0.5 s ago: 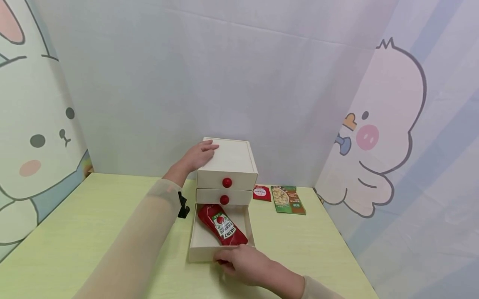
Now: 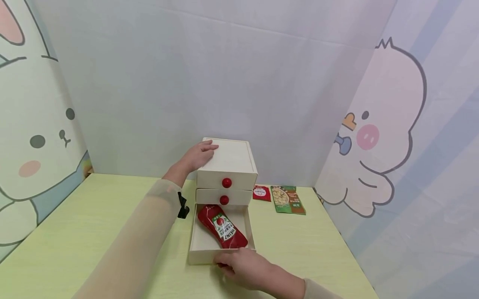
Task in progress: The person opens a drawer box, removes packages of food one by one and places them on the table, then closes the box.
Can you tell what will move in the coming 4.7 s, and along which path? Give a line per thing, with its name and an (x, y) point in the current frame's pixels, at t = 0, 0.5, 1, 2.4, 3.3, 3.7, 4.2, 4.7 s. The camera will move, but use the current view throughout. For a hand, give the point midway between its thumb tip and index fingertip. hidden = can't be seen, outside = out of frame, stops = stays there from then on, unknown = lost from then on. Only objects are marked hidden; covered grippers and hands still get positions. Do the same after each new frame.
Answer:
right hand: (215, 275) (214, 279) (219, 274) (220, 228) (215, 229) (217, 229) (218, 229) (229, 230)

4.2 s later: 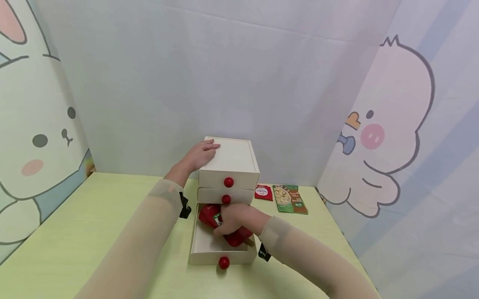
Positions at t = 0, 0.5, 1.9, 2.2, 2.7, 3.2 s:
red Heinz ketchup pouch: (225, 225) (232, 225) (273, 223) (282, 221) (281, 223) (275, 220)
right hand: (220, 229) (230, 230) (271, 227) (279, 225) (280, 227) (274, 223)

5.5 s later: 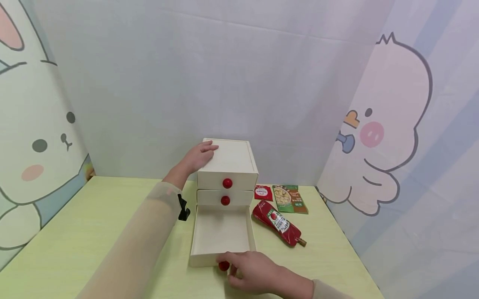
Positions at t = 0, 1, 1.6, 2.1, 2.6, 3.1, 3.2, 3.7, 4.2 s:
cream bottom drawer with red knob: (222, 238) (222, 235) (223, 229) (223, 224) (222, 220) (222, 217) (222, 218) (223, 215) (223, 212)
right hand: (220, 277) (217, 269) (220, 258) (219, 250) (218, 240) (217, 235) (217, 234) (219, 229) (220, 224)

